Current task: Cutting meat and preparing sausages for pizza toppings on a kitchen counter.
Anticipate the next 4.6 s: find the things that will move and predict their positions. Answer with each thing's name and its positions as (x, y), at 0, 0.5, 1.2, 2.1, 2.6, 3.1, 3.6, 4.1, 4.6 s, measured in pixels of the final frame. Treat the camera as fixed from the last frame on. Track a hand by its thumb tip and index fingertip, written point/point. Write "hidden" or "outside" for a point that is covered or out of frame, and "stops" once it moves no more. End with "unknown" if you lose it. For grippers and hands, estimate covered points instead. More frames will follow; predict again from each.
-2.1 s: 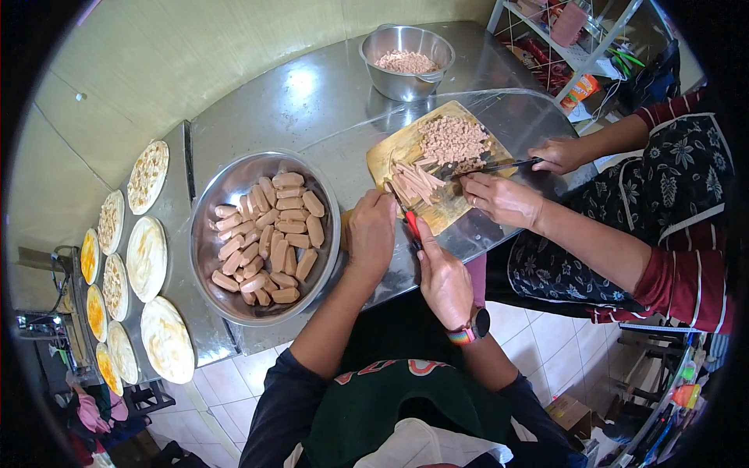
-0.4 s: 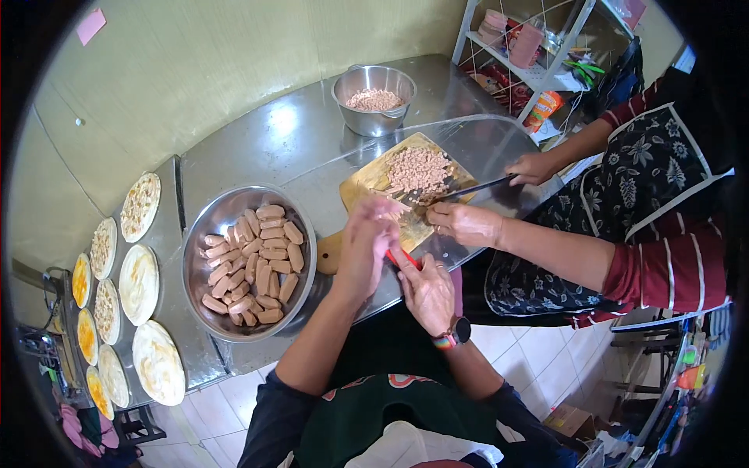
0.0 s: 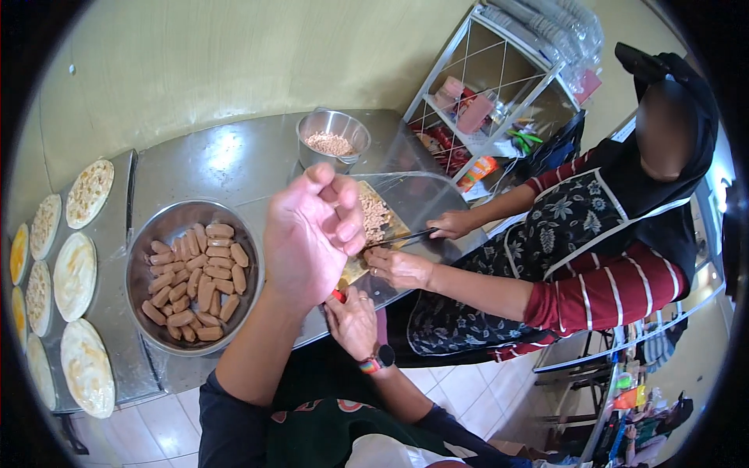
red-handled knife: (338, 296) (346, 292) (328, 277) (323, 280) (322, 277) (334, 268) (328, 274) (326, 275) (323, 276)
left hand: (304, 176)/(326, 184) (234, 216)/(317, 180) (183, 220)/(201, 206) (211, 289)/(206, 274) (217, 264)/(208, 256) (313, 270)/(312, 263) (307, 276)/(301, 250) (308, 270)/(301, 245) (303, 263)/(304, 256)
right hand: (328, 307)/(324, 289) (335, 302)/(327, 274) (340, 300)/(333, 274) (336, 305)/(329, 278) (338, 302)/(334, 274) (351, 289)/(345, 267) (344, 298)/(340, 269) (337, 301)/(336, 275) (335, 308)/(333, 275)

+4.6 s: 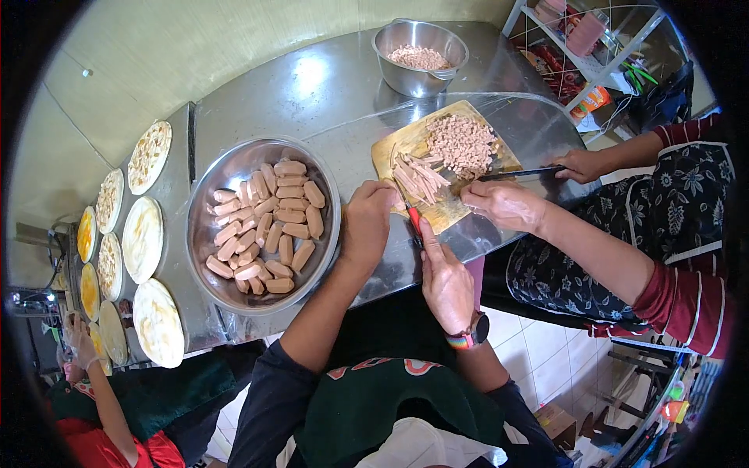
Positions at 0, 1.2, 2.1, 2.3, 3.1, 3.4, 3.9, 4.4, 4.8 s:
red-handled knife: (413, 216) (415, 221) (409, 216) (407, 214) (428, 218) (427, 219) (436, 228) (447, 250) (413, 240)
left hand: (391, 198)/(392, 190) (388, 195)/(385, 193) (390, 197)/(387, 197) (391, 198)/(388, 198) (395, 187)/(391, 188) (387, 193)/(387, 188) (408, 199)/(400, 193) (432, 205)/(429, 196) (264, 196)/(265, 186)
right hand: (426, 254)/(425, 216) (434, 271)/(423, 223) (429, 262)/(419, 217) (426, 254)/(418, 212) (443, 255)/(439, 221) (445, 257)/(438, 224) (460, 264)/(438, 228) (447, 276)/(435, 248) (431, 266)/(426, 235)

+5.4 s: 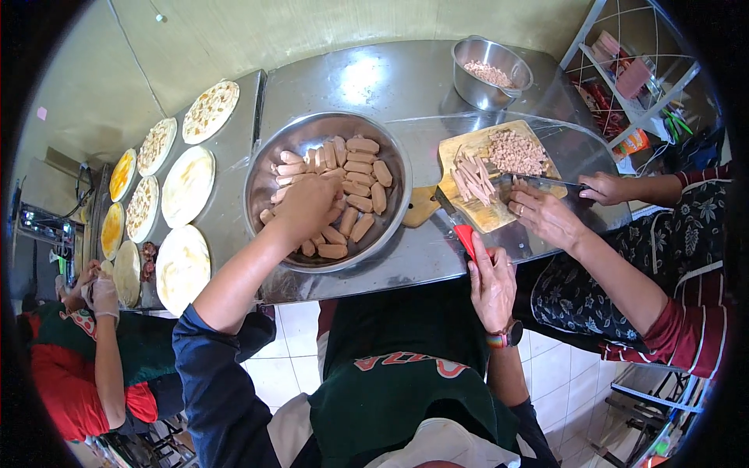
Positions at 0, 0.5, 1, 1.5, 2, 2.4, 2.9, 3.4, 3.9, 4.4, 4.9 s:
red-handled knife: (463, 234) (463, 213) (472, 211) (476, 208) (476, 213) (471, 219) (470, 215) (469, 223) (495, 224) (496, 224) (481, 225)
pink sausage: (334, 212) (331, 170) (318, 159) (458, 213) (452, 194) (448, 194) (443, 195) (439, 195) (442, 195) (445, 195) hidden
left hand: (338, 202)/(337, 193) (332, 163)/(334, 145) (325, 163)/(327, 149) (455, 220)/(461, 198) (451, 195)/(450, 182) (448, 193)/(446, 185) (450, 192)/(446, 186) (443, 190)/(442, 174) (456, 185)/(452, 176) (316, 140)/(321, 116) (454, 219)/(460, 197)
right hand: (472, 264)/(475, 232) (474, 243)/(477, 212) (480, 242)/(484, 211) (484, 239)/(487, 210) (485, 248)/(489, 216) (482, 253)/(482, 225) (480, 247)/(481, 219) (478, 258)/(481, 226) (500, 258)/(506, 231) (499, 258)/(508, 230) (480, 256)/(490, 229)

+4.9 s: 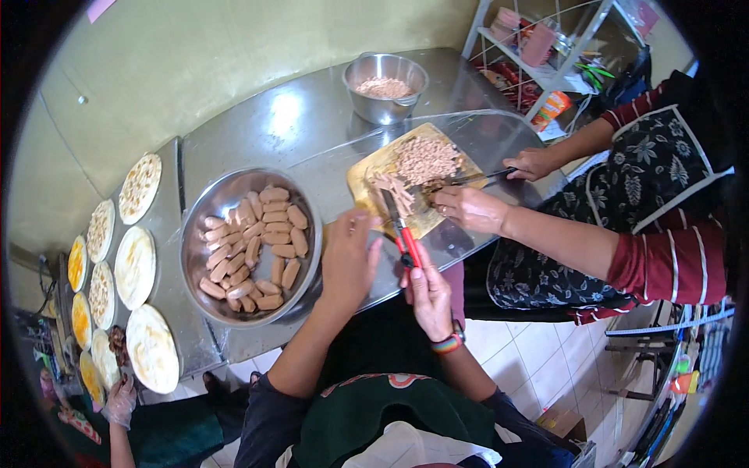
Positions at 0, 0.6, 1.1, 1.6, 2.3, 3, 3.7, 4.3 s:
red-handled knife: (406, 240) (392, 234) (388, 233) (389, 231) (391, 234) (405, 233) (391, 234) (405, 238)
left hand: (376, 243)/(375, 221) (356, 229)/(358, 207) (357, 230)/(359, 207) (359, 230)/(361, 207) (360, 229)/(362, 206) (357, 216)/(358, 200) (366, 218)/(363, 200) (379, 216)/(376, 209)
right hand: (413, 270)/(417, 241) (400, 263)/(403, 233) (396, 260)/(399, 230) (397, 257)/(399, 229) (398, 257)/(400, 228) (411, 264)/(415, 236) (405, 264)/(405, 234) (421, 267)/(416, 237)

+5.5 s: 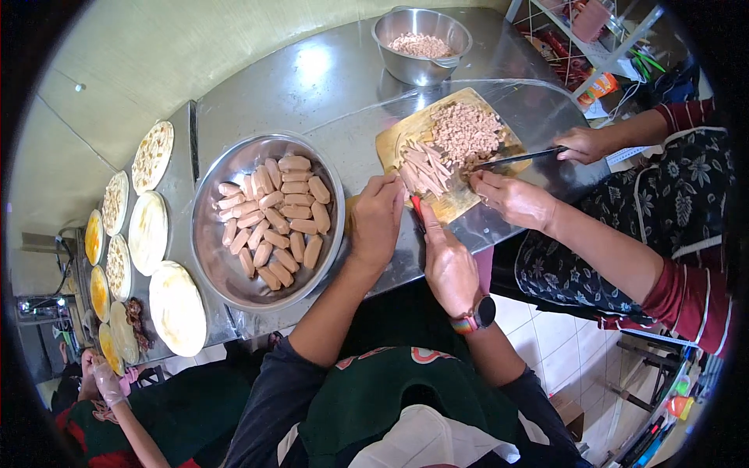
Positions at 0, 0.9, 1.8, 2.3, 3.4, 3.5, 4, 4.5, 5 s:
red-handled knife: (415, 204) (422, 215) (418, 210) (429, 228) (418, 213) (416, 211) (423, 218) (446, 255) (450, 257)
pink sausage: (404, 194) (403, 193) (402, 190) (400, 188) (400, 191) (400, 190) (403, 189) (399, 180) (401, 178)
left hand: (400, 194)/(398, 182) (399, 190)/(396, 186) (403, 196)/(400, 182) (402, 195)/(398, 183) (400, 197)/(399, 190) (401, 197)/(398, 190) (400, 191)/(399, 187) (408, 186)/(397, 164) (399, 188)/(394, 161)
right hand: (432, 248)/(428, 200) (436, 259)/(433, 211) (430, 246)/(430, 207) (447, 269)/(442, 229) (433, 255)/(427, 211) (433, 253)/(426, 207) (439, 262)/(433, 217) (460, 289)/(460, 252) (462, 288)/(464, 252)

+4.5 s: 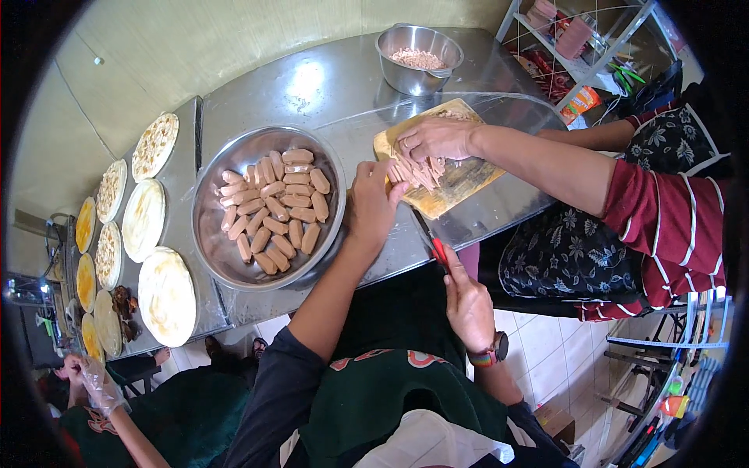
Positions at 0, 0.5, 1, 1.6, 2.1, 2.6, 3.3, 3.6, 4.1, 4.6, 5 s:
red-handled knife: (437, 246) (440, 249) (434, 232) (419, 222) (422, 221) (442, 221) (431, 226) (421, 215) (415, 210) stops
left hand: (401, 183)/(391, 162) (393, 185)/(388, 160) (387, 172)/(378, 152) (386, 162)/(377, 161) (318, 166)/(311, 156) (400, 194)/(397, 172) (389, 174)/(382, 163) (384, 184)/(378, 170) (392, 197)/(381, 166) (393, 195)/(388, 166) (389, 187)/(391, 171)
right hand: (450, 279)/(450, 242) (452, 278)/(453, 243) (446, 265)/(448, 229) (428, 253)/(430, 219) (429, 249)/(432, 216) (448, 256)/(456, 220) (441, 261)/(446, 223) (431, 251)/(432, 208) (432, 247)/(426, 205) stops

